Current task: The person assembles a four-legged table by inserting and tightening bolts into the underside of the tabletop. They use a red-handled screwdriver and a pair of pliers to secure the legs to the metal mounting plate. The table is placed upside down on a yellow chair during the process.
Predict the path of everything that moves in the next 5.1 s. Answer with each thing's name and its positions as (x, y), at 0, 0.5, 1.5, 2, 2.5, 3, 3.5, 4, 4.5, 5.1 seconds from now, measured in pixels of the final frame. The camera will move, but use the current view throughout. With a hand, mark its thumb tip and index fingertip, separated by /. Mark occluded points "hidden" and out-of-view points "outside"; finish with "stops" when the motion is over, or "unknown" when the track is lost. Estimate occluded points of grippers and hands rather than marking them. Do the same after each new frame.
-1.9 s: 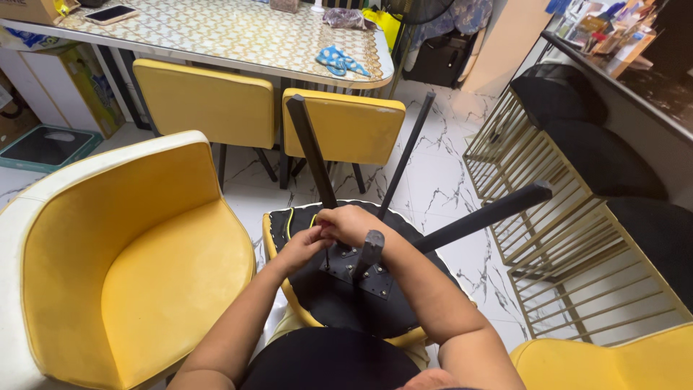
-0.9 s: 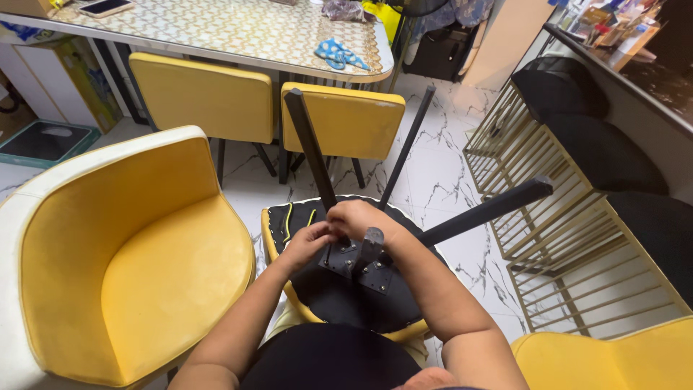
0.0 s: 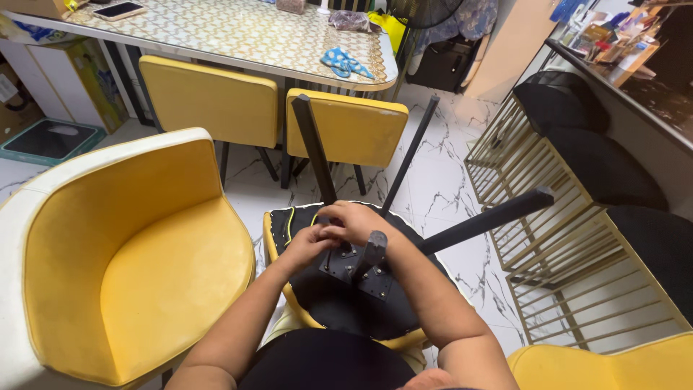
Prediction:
right hand: (327, 229)/(325, 219) (328, 230)/(331, 222) (335, 225)/(333, 219) (337, 225)/(333, 218) (341, 228)/(338, 221) (343, 228)/(340, 215) (331, 226)/(334, 218) (334, 223)/(333, 219) (337, 241)/(327, 232) (338, 229)/(338, 223)

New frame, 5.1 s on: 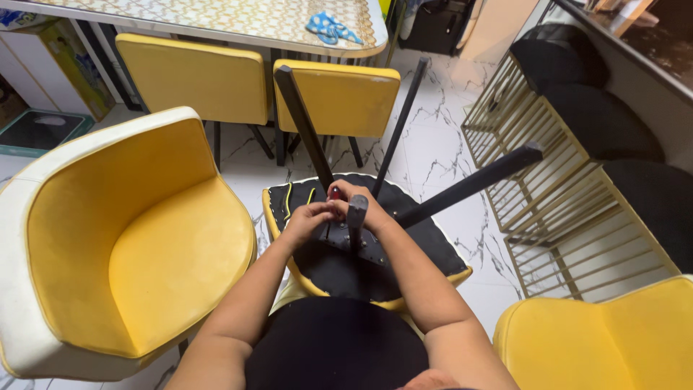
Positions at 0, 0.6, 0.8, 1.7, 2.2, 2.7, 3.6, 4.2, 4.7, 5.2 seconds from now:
red-handled screwdriver: (332, 211) (373, 166) (373, 164) (357, 170) (356, 169) (357, 168) (350, 170) (350, 174) stops
left hand: (330, 214)/(334, 207) (321, 192)/(324, 187) (317, 187)/(318, 188) (342, 204)/(343, 196) (341, 204)/(343, 198) (342, 203)/(344, 197) (348, 186)/(350, 180) (348, 183)/(352, 178) (349, 187)/(350, 185) (348, 189)/(349, 186)
right hand: (331, 201)/(330, 195) (376, 160)/(377, 153) (371, 160)/(373, 154) (352, 166)/(356, 161) (352, 163)/(356, 158) (353, 163)/(358, 158) (344, 157)/(356, 151) (346, 153)/(352, 151) (336, 156)/(350, 152) (338, 157)/(353, 154)

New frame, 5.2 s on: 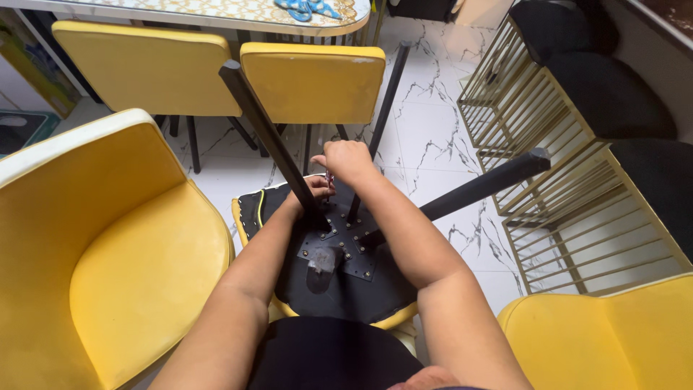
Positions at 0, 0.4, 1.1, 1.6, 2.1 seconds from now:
right hand: (318, 161)/(334, 156) (320, 161)/(337, 157) (332, 161)/(333, 157) stops

